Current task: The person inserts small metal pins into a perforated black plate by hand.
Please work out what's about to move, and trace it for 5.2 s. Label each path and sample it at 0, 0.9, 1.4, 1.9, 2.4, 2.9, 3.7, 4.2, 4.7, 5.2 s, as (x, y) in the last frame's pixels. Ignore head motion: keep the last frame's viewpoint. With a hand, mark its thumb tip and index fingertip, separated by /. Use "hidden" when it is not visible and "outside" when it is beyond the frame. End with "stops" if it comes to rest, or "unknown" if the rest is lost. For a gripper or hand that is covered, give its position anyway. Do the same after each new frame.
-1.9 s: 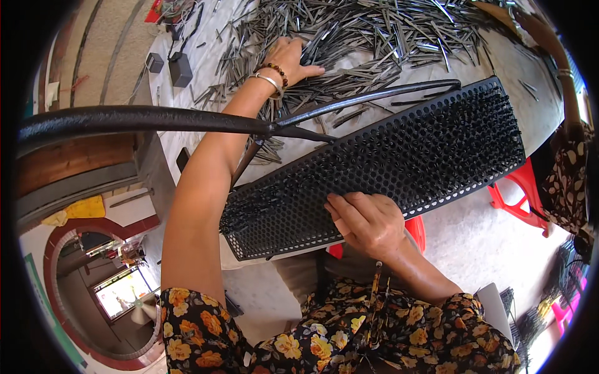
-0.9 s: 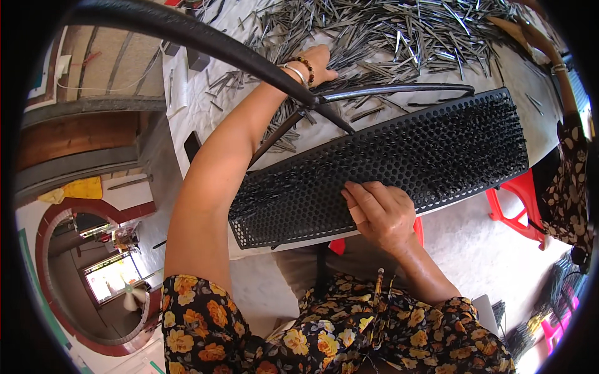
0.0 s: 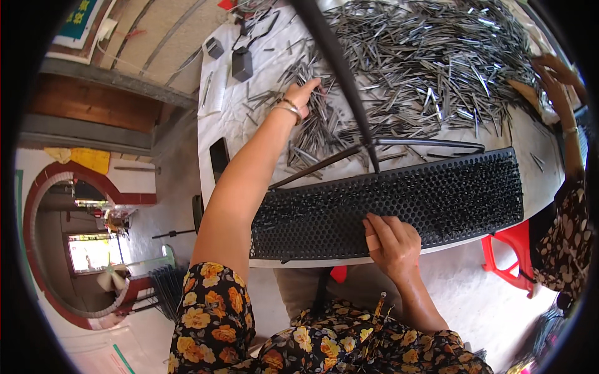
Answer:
bundle of metal pins: (316, 96) (277, 109) (283, 115) (266, 119) (265, 120) (246, 158) (317, 287) (324, 274) (316, 279) (325, 275)
left hand: (319, 77)/(321, 84) (290, 108)/(277, 104) (300, 118)/(283, 106) (266, 101)/(266, 103) (273, 110)/(267, 109) (251, 140)/(256, 139) (326, 281)/(335, 276) (326, 267)/(338, 257) (319, 274)/(332, 262) (330, 272)/(342, 262)
right hand: (371, 224)/(373, 216) (389, 215)/(386, 210) (389, 216)/(387, 212) (390, 216)/(388, 211) (389, 217)/(388, 211) (379, 215)/(380, 211) (338, 247)/(337, 236) (313, 199)/(312, 188) (307, 231)/(310, 218) (330, 214)/(334, 205)

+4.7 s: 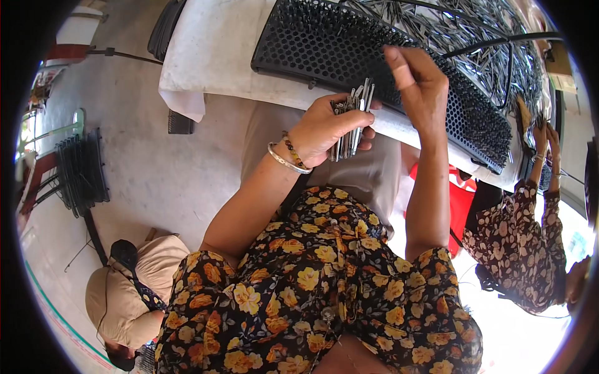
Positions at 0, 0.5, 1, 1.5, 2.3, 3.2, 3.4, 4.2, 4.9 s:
bundle of metal pins: (352, 123) (362, 124) (361, 124) (363, 124) (370, 127) (368, 127) (365, 128) (360, 115) (362, 117)
flat metal pin: hidden hidden hidden (405, 81) (417, 53) hidden hidden hidden hidden
flat metal pin: hidden hidden hidden (394, 100) (398, 79) (398, 79) (398, 79) (386, 96) hidden
left hand: (373, 115)/(379, 110) (383, 118)/(386, 117) (380, 112)/(386, 117) (384, 113)/(388, 116) (388, 115)/(393, 118) (387, 120)/(390, 120) (386, 120)/(390, 121) (378, 103)/(381, 105) (375, 109)/(382, 112)
right hand: (387, 59)/(389, 51) (422, 59)/(415, 57) (397, 49)/(400, 40) (423, 62)/(416, 57) (432, 46)/(430, 40) (421, 54)/(422, 45) (419, 54)/(420, 44) (404, 120)/(398, 102) (422, 64)/(411, 56)

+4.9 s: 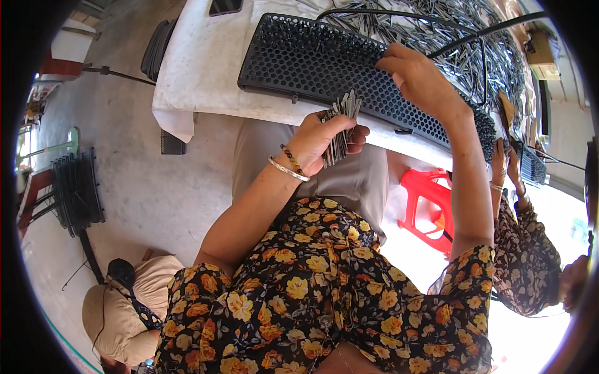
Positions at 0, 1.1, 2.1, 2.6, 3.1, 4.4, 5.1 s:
bundle of metal pins: (341, 128) (339, 127) (346, 129) (348, 130) (350, 139) (353, 128) (357, 137)
flat metal pin: hidden hidden hidden (377, 103) (405, 67) hidden hidden
left hand: (352, 120)/(359, 122) (356, 115)/(362, 116) (362, 125)/(364, 125) (366, 132)/(368, 126) (367, 134)/(371, 133) (370, 123)/(373, 125) (373, 130)/(375, 131)
right hand: (395, 71)/(383, 64) (395, 74)/(391, 72) (383, 63)/(387, 58) (391, 87)/(385, 86) (416, 62)/(416, 56) (383, 95)/(381, 93) (421, 71)/(424, 64)

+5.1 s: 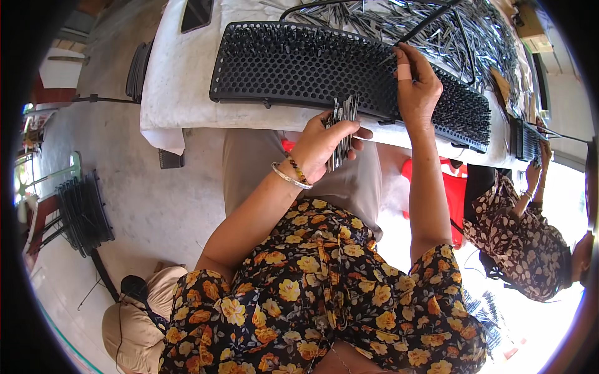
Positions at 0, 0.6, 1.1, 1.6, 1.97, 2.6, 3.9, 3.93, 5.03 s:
bundle of metal pins: (342, 132) (340, 130) (350, 133) (346, 132) (347, 134) (347, 129) (352, 130) (353, 130) (356, 140)
left hand: (356, 123)/(360, 124) (353, 123)/(357, 122) (365, 125)/(372, 126) (361, 123)/(368, 121) (361, 123)/(367, 122) (363, 120)/(368, 120) (370, 123)/(375, 122) (371, 122)/(376, 120) (372, 133)/(379, 133)
right hand: (401, 55)/(403, 47) (380, 69)/(381, 60) (411, 59)/(413, 53) (387, 75)/(391, 67) (411, 69)/(409, 67) (374, 92)/(372, 88) (387, 94)/(385, 90) (378, 102)/(376, 98) (403, 67)/(403, 57)

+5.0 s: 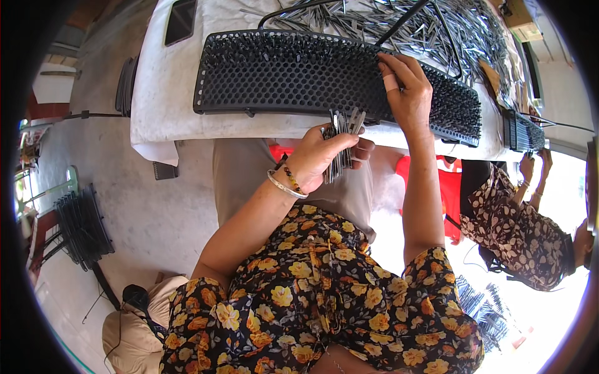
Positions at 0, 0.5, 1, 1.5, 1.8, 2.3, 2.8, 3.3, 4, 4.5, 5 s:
bundle of metal pins: (340, 144) (335, 135) (338, 141) (337, 142) (335, 143) (341, 142) (321, 135) (321, 134) (318, 126) (326, 137) (324, 131)
left hand: (355, 135)/(363, 136) (351, 126)/(360, 126) (356, 130)/(363, 131) (355, 132)/(361, 135) (353, 135)/(358, 139) (360, 139)/(366, 140) (341, 126)/(347, 122) (333, 125)/(337, 126) (333, 122)/(336, 115) (340, 127)/(348, 130) (340, 124)/(347, 122)
right hand: (384, 66)/(385, 56) (355, 106)/(354, 104) (417, 60)/(416, 57) (408, 64)/(410, 58) (402, 67)/(403, 60) (399, 68)/(403, 61) (370, 77)/(367, 73) (349, 55)/(351, 47) (345, 94)/(347, 90) (355, 55)/(360, 47) (341, 104)/(339, 104)

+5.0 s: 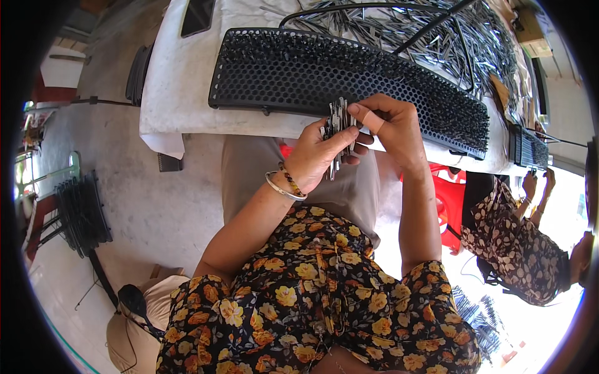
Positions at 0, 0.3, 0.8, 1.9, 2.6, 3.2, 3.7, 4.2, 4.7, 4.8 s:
bundle of metal pins: (338, 135) (335, 137) (340, 143) (342, 142) (342, 145) (345, 147) (346, 144) (342, 146) stops
flat metal pin: hidden (373, 98) (378, 69) hidden hidden hidden hidden hidden hidden hidden
flat metal pin: hidden hidden hidden hidden hidden hidden hidden (371, 118) (400, 77) (399, 76)
left hand: (354, 129)/(361, 127) (351, 126)/(358, 126) (358, 137)/(363, 139) (363, 136)/(367, 130) (361, 140)/(366, 138) (360, 143)/(366, 143) (360, 141)/(369, 143) stops
right hand: (356, 109)/(354, 109) (386, 79)/(384, 75) (391, 62)/(393, 55) (386, 80)/(383, 83) (397, 60)/(398, 57) (403, 64)/(403, 61) (385, 76)/(389, 71) (385, 99)/(381, 99) (412, 68)/(411, 64) (410, 67)/(409, 63)

